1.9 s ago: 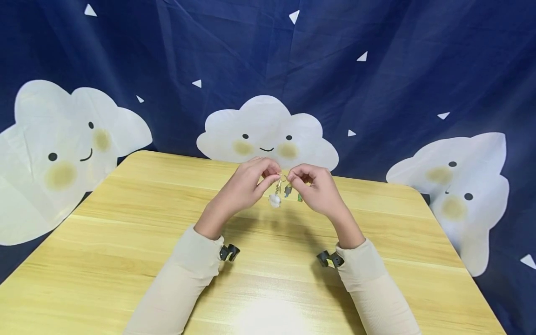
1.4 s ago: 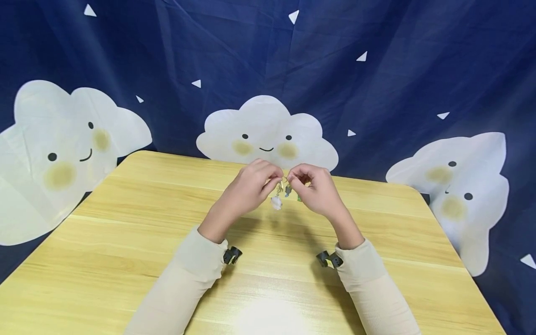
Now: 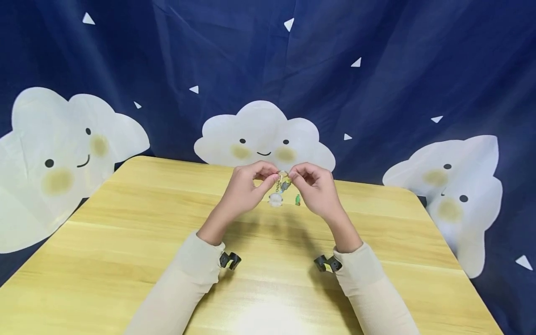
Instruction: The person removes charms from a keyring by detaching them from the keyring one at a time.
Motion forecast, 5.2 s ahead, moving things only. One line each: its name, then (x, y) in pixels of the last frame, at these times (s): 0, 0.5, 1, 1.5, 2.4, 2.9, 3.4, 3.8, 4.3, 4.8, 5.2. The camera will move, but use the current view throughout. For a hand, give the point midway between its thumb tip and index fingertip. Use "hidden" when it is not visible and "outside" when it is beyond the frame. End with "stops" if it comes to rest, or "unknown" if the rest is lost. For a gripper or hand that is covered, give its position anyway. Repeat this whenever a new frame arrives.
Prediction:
right hand: (290, 176) (288, 178) (286, 179) (288, 177) (283, 179) (282, 184) (284, 184) (288, 177) (287, 178) (285, 180) (283, 182)

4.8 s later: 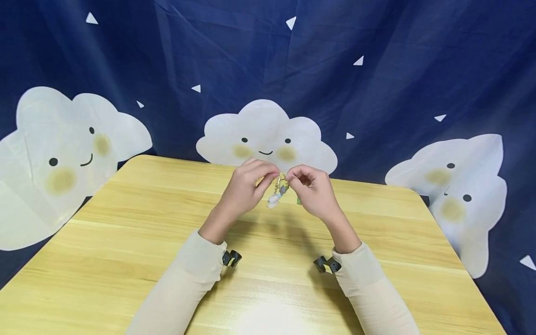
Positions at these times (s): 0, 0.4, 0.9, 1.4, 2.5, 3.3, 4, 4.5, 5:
metal keyring with key: (281, 179) (278, 182) (275, 186) (274, 184) (272, 185) (273, 185) (272, 183) stops
small blue-gray charm: (282, 189) (282, 192) (283, 192) (285, 193) (288, 201) stops
right hand: (287, 179) (285, 181) (284, 182) (285, 184) (289, 193) (288, 189) (289, 178) (286, 179) (275, 188)

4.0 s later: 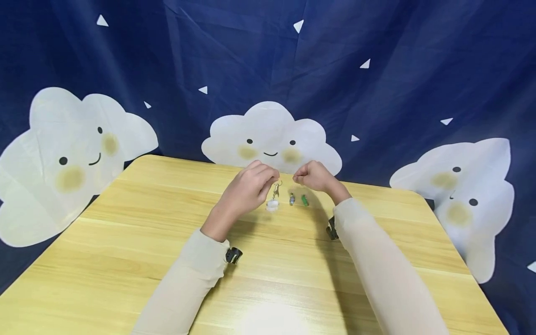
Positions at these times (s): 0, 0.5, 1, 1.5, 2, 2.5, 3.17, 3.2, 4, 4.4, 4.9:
white astronaut charm: (272, 205) (272, 205) (271, 204) (271, 203) (279, 204) (281, 212) (271, 210) (272, 209) (280, 206) (280, 202) (276, 202)
right hand: (293, 180) (291, 181) (280, 190) (278, 185) (288, 184) (289, 191) (287, 186) stops

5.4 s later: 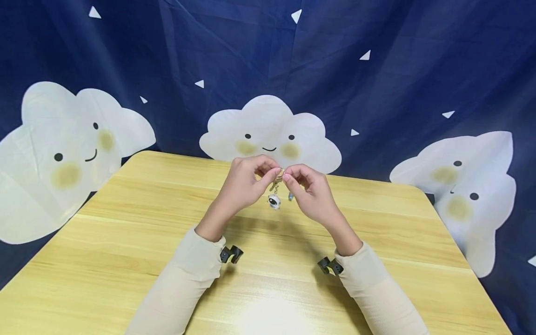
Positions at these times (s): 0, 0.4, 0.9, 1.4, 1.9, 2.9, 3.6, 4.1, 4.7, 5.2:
white astronaut charm: (274, 201) (276, 200) (277, 198) (281, 197) (284, 197) (285, 200) (283, 203) (288, 204) (291, 200) (293, 199)
right hand: (283, 179) (278, 183) (278, 181) (282, 178) (286, 177) (287, 179) (289, 183) (293, 185) stops

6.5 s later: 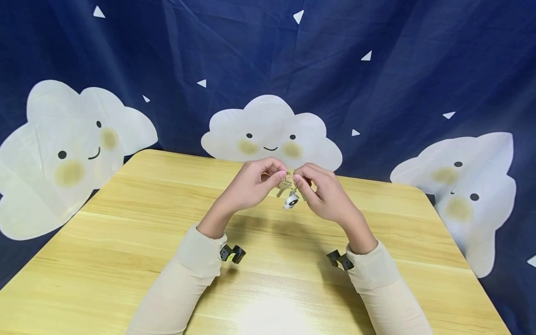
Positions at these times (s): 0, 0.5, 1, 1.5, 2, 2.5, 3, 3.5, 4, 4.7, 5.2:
left hand: (284, 175) (286, 177) (286, 178) (286, 179) (284, 171) (291, 181) (291, 182) (288, 186) (288, 184) (290, 186) (286, 181)

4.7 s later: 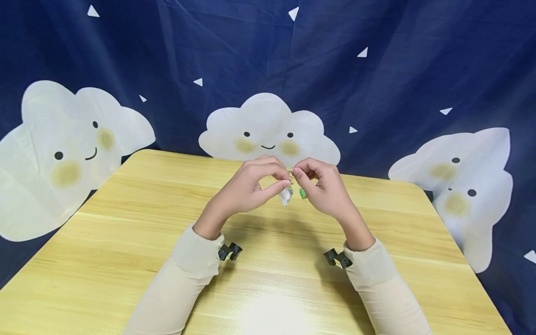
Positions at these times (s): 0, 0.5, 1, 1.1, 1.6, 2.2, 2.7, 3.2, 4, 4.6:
metal keyring with key: (291, 174) (287, 176) (286, 174) (287, 174) (287, 174) (287, 174) (286, 174) (282, 174) (273, 189) (272, 201)
white astronaut charm: (286, 195) (284, 196) (285, 198) (283, 198) (284, 197) (286, 195) (283, 196) (284, 195) (285, 206) (276, 212)
left hand: (286, 184) (283, 179) (284, 175) (284, 175) (283, 174) (282, 172) (280, 173) (277, 169) (273, 183) (272, 201)
right hand: (292, 174) (291, 175) (293, 175) (294, 175) (294, 174) (293, 174) (294, 175) (293, 174) (288, 191) (277, 193)

